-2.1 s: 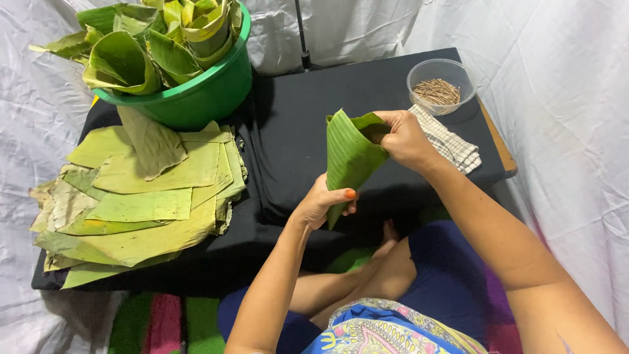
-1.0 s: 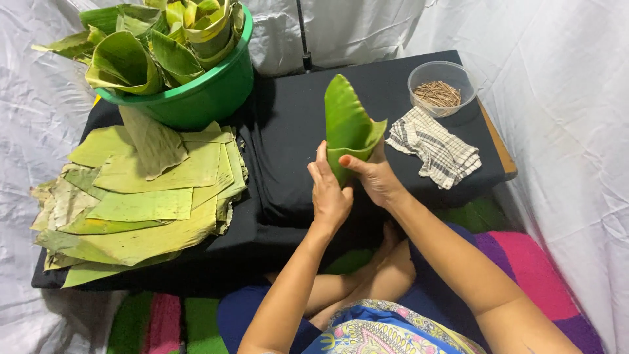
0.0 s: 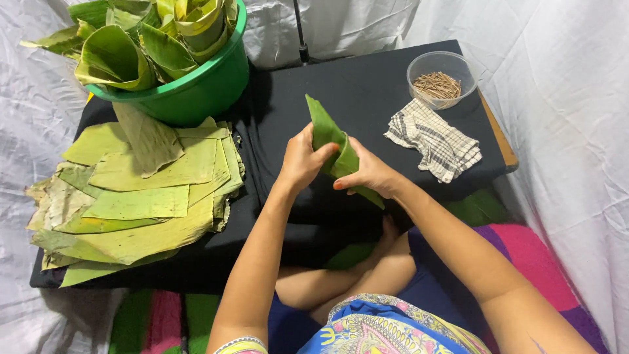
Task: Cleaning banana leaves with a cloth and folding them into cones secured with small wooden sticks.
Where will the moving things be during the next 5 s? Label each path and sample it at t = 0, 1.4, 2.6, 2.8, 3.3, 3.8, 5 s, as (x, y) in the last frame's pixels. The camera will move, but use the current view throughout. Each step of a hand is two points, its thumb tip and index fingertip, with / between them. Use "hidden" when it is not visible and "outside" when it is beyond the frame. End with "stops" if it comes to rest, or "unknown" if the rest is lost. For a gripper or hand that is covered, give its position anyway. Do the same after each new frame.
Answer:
glossy green banana leaf cone: (339, 152) (323, 136) (318, 145) (316, 142) (327, 140) (336, 125) (367, 89)
left hand: (340, 149)/(333, 134) (329, 144)/(318, 133) (320, 148)/(309, 141) (327, 155)/(318, 142) (341, 164)/(332, 146) (330, 143)/(339, 111) (368, 91)/(367, 77)
right hand: (334, 188)/(335, 140) (355, 158)/(355, 138) (347, 165)/(347, 152) (346, 168)/(349, 134) (334, 181)/(331, 155) (337, 149)/(337, 127) (414, 88)/(414, 75)

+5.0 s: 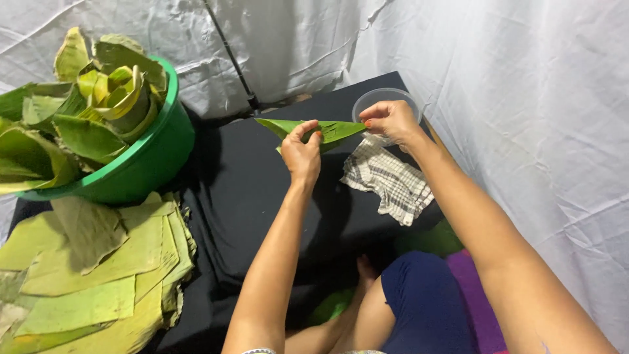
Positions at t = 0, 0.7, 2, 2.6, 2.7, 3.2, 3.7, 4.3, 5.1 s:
glossy green banana leaf cone: (319, 132) (320, 127) (311, 138) (301, 153) (298, 155) (282, 168) (269, 177) (252, 189) (279, 210)
small wooden stick: hidden hidden (330, 144) (310, 155) (308, 158) (290, 172) hidden hidden hidden
left hand: (320, 135)/(317, 121) (322, 129)/(313, 112) (323, 146)/(324, 135) (297, 157)/(289, 146) (295, 158)/(287, 148) (280, 175)/(268, 156) (258, 187)/(244, 162) (286, 218)/(221, 200) (246, 241)/(236, 206)
right hand: (365, 124)/(363, 113) (376, 127)/(369, 128) (335, 147)/(333, 144) (316, 158)/(312, 154) (313, 160)/(308, 155) (298, 173)/(294, 163) (295, 205)/(287, 183) (270, 249)/(271, 217) (293, 197)/(288, 178)

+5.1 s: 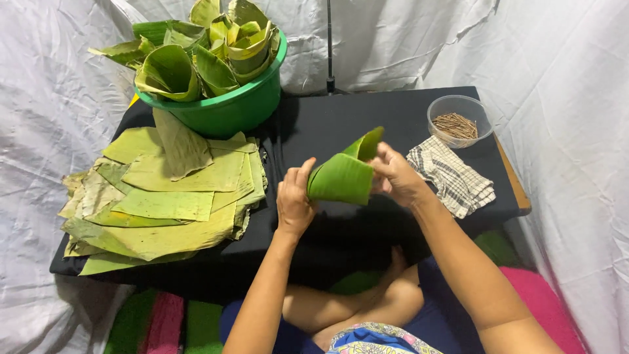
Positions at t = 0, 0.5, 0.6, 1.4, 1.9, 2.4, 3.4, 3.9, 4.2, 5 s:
glossy green banana leaf cone: (342, 177) (337, 177) (338, 174) (316, 175) (294, 165) (250, 91) (202, 56) (100, 44) stops
left hand: (308, 194)/(314, 157) (319, 208)/(321, 171) (304, 199)/(310, 165) (279, 192)/(284, 169) (249, 201)/(248, 182) (205, 113)/(185, 107) (212, 107)/(216, 118) (190, 108)/(185, 117) (159, 109)/(156, 110) (196, 111)/(171, 126)
right hand: (363, 163)/(362, 147) (354, 161)/(350, 138) (358, 164)/(353, 146) (355, 159)/(343, 147) (327, 151)/(318, 140) (296, 93)/(292, 79) (236, 32)/(229, 25) (298, 64)/(304, 65) (284, 77)/(294, 70) (283, 61)/(294, 69)

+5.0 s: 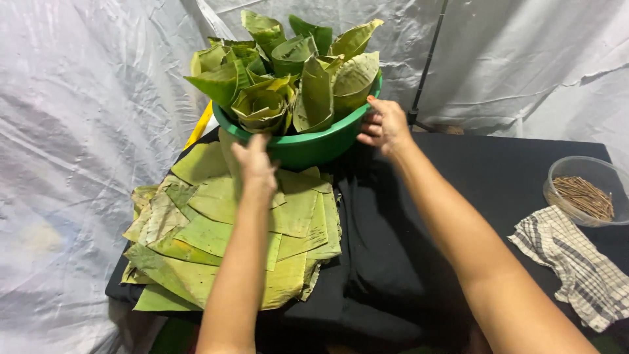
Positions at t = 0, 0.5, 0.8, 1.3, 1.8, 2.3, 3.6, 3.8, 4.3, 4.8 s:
wide yellow-green banana leaf sheet: (270, 276) (270, 276) (270, 276) (270, 276) (270, 276) (235, 283) (236, 343) outside (369, 272) (475, 236)
left hand: (264, 132)/(234, 143) (255, 119)/(224, 129) (239, 139)/(232, 134) (234, 237)/(234, 225) (243, 260)/(224, 247) (232, 274)/(192, 277) outside/(172, 343) outside (305, 299)/(284, 264) (392, 257)/(384, 228)
right hand: (369, 93)/(377, 100) (323, 127)/(328, 126) (315, 148)/(318, 151) (293, 253)/(287, 242) (294, 293)/(280, 258) (299, 262)/(288, 261) (316, 321)/(307, 287) (327, 324)/(308, 298) (445, 254)/(440, 222) (546, 233)/(550, 203)

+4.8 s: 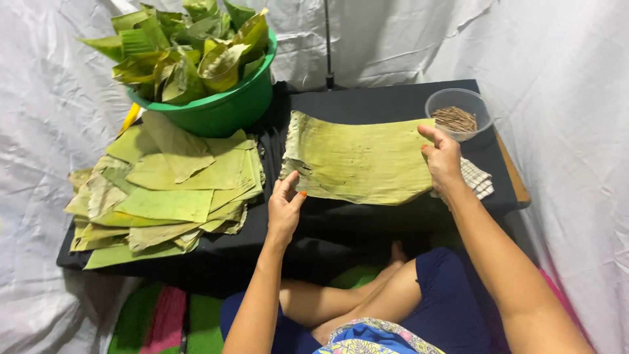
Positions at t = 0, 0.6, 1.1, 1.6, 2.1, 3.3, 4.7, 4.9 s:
wide yellow-green banana leaf sheet: (360, 159) (361, 167) (367, 171) (366, 165) (370, 168) (369, 168) (396, 174) (412, 177)
white checkered cloth: (474, 179) (446, 166) (421, 119) (357, 162) (354, 162) (358, 170) (336, 146) (371, 162)
left hand: (306, 193)/(297, 171) (314, 201)/(303, 181) (322, 180)/(321, 164) (325, 174)/(312, 155) (325, 176)/(312, 160) (363, 168)/(357, 148) (367, 173)/(361, 142) (373, 209)/(368, 159)
right hand: (421, 150)/(419, 126) (451, 174)/(441, 155) (437, 133)/(431, 111) (334, 176)/(328, 161) (330, 181)/(322, 163) (400, 166)/(390, 156) (378, 149)/(374, 148) (389, 157)/(393, 138)

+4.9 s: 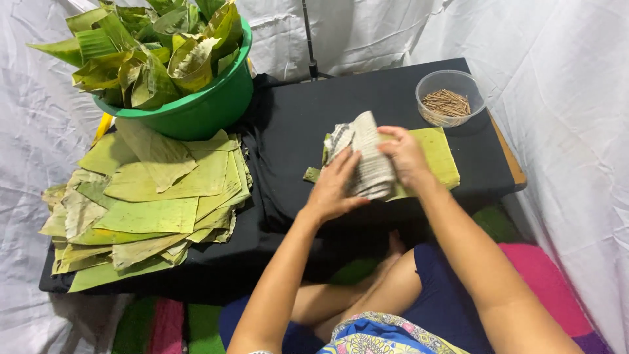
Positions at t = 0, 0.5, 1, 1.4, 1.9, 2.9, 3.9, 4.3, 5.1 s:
wide yellow-green banana leaf sheet: (405, 167) (382, 165) (350, 174) (346, 177) (360, 166) (356, 169) (359, 169) (352, 169) (350, 156)
white checkered cloth: (362, 157) (434, 130) (377, 100) (372, 148) (327, 175) (303, 170) (471, 155) (486, 159) (486, 159)
left hand: (366, 204)/(358, 152) (348, 187)/(349, 182) (306, 143)/(298, 124) (324, 177)/(311, 161) (300, 169)/(294, 148) (326, 164)/(331, 157) (307, 175)/(299, 155) (312, 174)/(306, 150) (308, 191)/(312, 185)
right hand: (380, 148)/(382, 128) (466, 114)/(467, 90) (410, 91)/(405, 63) (334, 170)/(336, 148) (322, 166)/(319, 146) (376, 156)/(376, 144) (485, 157)/(470, 142) (398, 142)/(400, 113) (428, 170)/(425, 175)

